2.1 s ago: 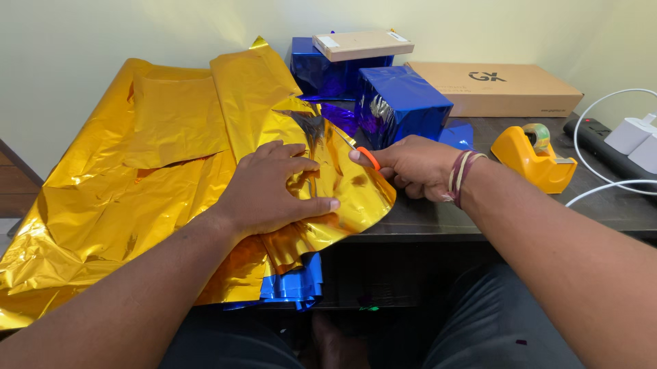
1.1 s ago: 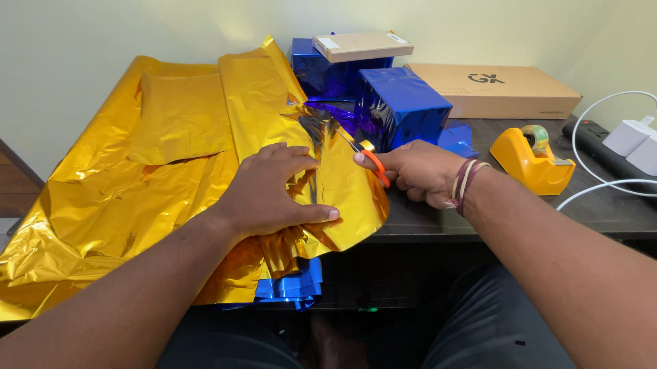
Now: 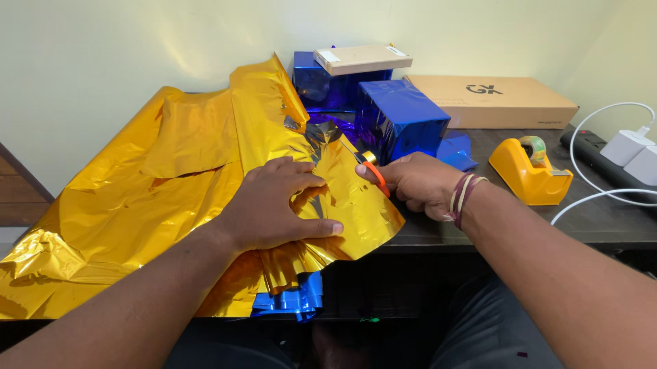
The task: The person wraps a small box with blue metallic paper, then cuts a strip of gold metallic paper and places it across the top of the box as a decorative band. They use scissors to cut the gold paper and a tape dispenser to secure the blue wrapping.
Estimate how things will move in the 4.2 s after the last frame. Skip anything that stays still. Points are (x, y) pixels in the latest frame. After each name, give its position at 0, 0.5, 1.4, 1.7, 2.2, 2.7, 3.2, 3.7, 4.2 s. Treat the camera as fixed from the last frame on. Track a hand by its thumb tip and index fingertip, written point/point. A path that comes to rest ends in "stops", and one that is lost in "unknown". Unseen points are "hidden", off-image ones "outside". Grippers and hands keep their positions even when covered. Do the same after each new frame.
left hand: (336, 235)/(321, 185) (334, 246)/(331, 196) (335, 249)/(330, 200) (333, 253)/(332, 203) (332, 262)/(335, 211) (333, 250)/(330, 202) (326, 265)/(333, 211) stops

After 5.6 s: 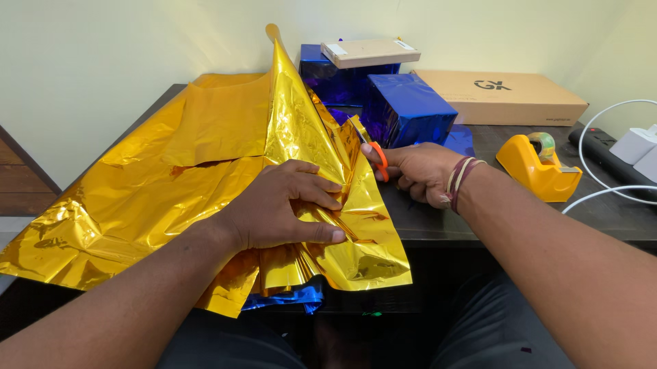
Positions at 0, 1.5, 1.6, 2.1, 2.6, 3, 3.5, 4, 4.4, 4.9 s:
orange-handled scissors: (373, 147) (376, 143) (376, 141) (373, 143) (372, 147) (374, 149) (376, 141) (375, 137) (386, 139) (456, 105)
left hand: (337, 245)/(336, 209) (337, 237)/(332, 210) (337, 237)/(332, 210) (335, 241)/(332, 214) (335, 242)/(334, 216) (336, 242)/(333, 215) (334, 239)/(332, 213) (338, 226)/(331, 210) stops
right hand: (365, 146)/(384, 177) (370, 142)/(390, 177) (370, 143)/(388, 176) (367, 141)/(380, 171) (365, 145)/(383, 174) (367, 148)/(383, 176) (372, 139)/(381, 168) (373, 137)/(379, 166) (384, 154)/(385, 164) (449, 125)/(448, 128)

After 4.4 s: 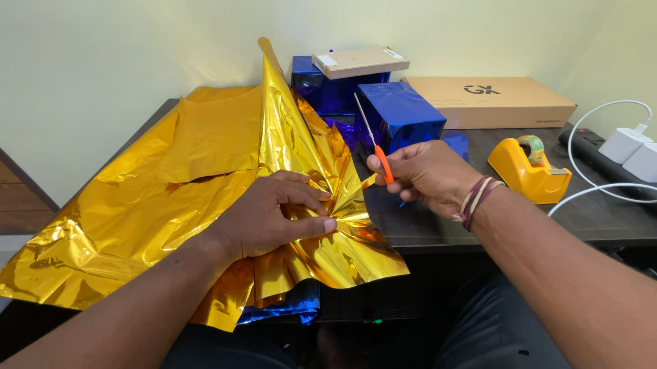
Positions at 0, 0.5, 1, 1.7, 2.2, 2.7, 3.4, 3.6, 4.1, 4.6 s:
gold metallic paper sheet: (214, 198) (213, 197) (215, 197) (213, 173) (212, 173) (207, 176) (202, 184) stops
orange-handled scissors: (376, 148) (447, 112) (480, 158) (469, 177) (484, 185) stops
narrow gold paper strip: (369, 181) (369, 181) (369, 181) (369, 181) (369, 181) (380, 176) (376, 141) (368, 139) (376, 133) (388, 114)
left hand: (330, 231)/(324, 215) (330, 231)/(325, 217) (323, 227)/(322, 217) (297, 213)/(300, 207) (299, 185)/(309, 167) (297, 185)/(304, 166) (359, 161)/(342, 122) (385, 155)/(365, 123) (363, 129)/(361, 133) (338, 113)/(343, 126)
right hand: (375, 162)/(377, 171) (438, 131)/(437, 135) (470, 171)/(487, 182) (469, 186)/(482, 186) (403, 185)/(394, 168) (396, 172)/(394, 170) (389, 134)/(391, 132) (377, 136)/(380, 129) (383, 149)/(386, 137) (435, 108)/(432, 119)

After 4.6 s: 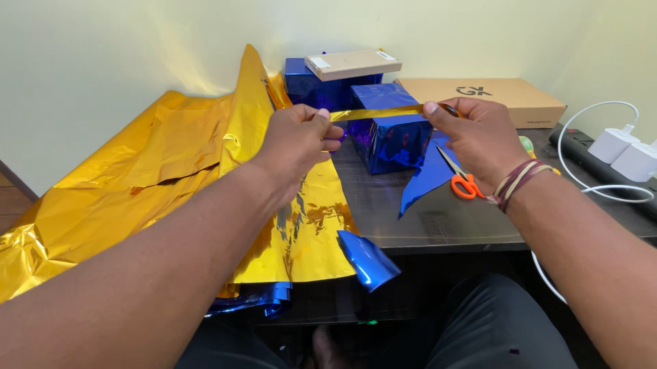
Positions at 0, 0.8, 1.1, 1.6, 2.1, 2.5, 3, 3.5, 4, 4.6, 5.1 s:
narrow gold paper strip: (378, 113) (382, 125) (377, 130) (378, 129) (384, 129) (388, 126) (386, 129) (382, 129) (383, 129) (389, 116) (389, 116)
small blue foil-wrapped box: (389, 128) (383, 140) (384, 157) (384, 160) (384, 160) (384, 160) (384, 160) (384, 160) (384, 160) (390, 151) (388, 151)
left hand: (329, 112)/(334, 125) (332, 128)/(344, 134) (324, 135)/(332, 140) (325, 118)/(325, 133) (321, 131)/(325, 141) (328, 135)/(326, 144) (346, 146)/(339, 154) (343, 148)/(340, 153) (342, 153)/(349, 157) (347, 154)/(357, 154) (365, 192)/(354, 143)
right hand: (425, 107)/(423, 117) (434, 114)/(426, 125) (432, 118)/(424, 138) (440, 128)/(434, 143) (450, 141)/(445, 148) (442, 155)/(436, 160) (423, 166)/(421, 171) (415, 167)/(424, 164) (415, 168)/(406, 166) (418, 193)/(404, 169) (406, 191)/(410, 183)

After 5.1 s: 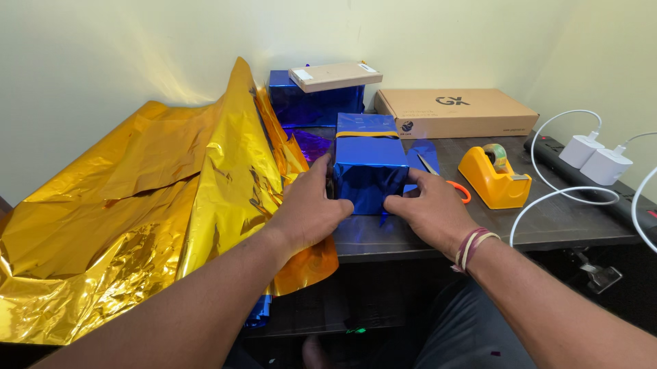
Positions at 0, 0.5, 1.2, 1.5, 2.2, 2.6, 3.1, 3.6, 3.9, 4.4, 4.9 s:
small blue foil-wrapped box: (370, 164) (371, 162) (373, 161) (372, 161) (372, 162) (372, 160) (371, 157) (369, 152) (370, 153) (368, 146) (368, 146)
left hand: (348, 204)/(337, 155) (354, 204)/(324, 144) (356, 207)/(332, 149) (350, 209)/(329, 159) (355, 211)/(331, 140) (356, 210)/(331, 139) (356, 211)/(328, 141) (354, 207)/(320, 143) (355, 202)/(315, 141) (353, 194)/(307, 135) (347, 181)/(302, 140)
right hand: (387, 202)/(392, 194) (388, 201)/(393, 162) (385, 206)/(400, 161) (387, 209)/(396, 173) (385, 204)/(397, 163) (385, 204)/(391, 169) (388, 195)/(391, 173) (385, 186)/(396, 159) (392, 191)/(413, 143) (439, 170)/(448, 137) (489, 175)/(524, 142)

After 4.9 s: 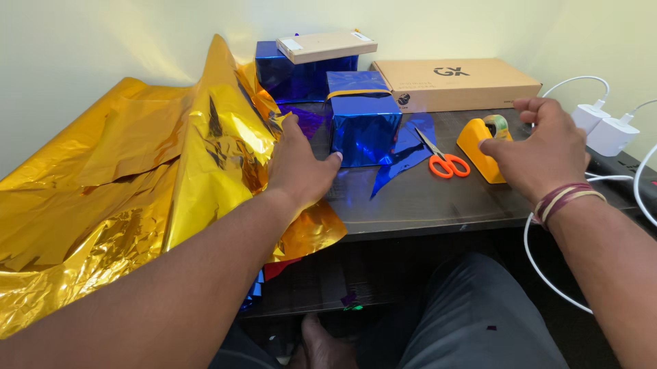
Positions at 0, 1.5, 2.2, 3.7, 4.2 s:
gold metallic paper sheet: (174, 184) (169, 185) (167, 196) (166, 195) (156, 198)
left hand: (339, 157)/(291, 115) (223, 151)/(183, 129) (227, 158)/(218, 154) (134, 91)/(133, 119) (250, 127)/(216, 162)
right hand: (487, 147)/(523, 111) (318, 184)/(331, 168) (298, 204)/(307, 207) (268, 182)/(282, 160) (254, 183)/(257, 192)

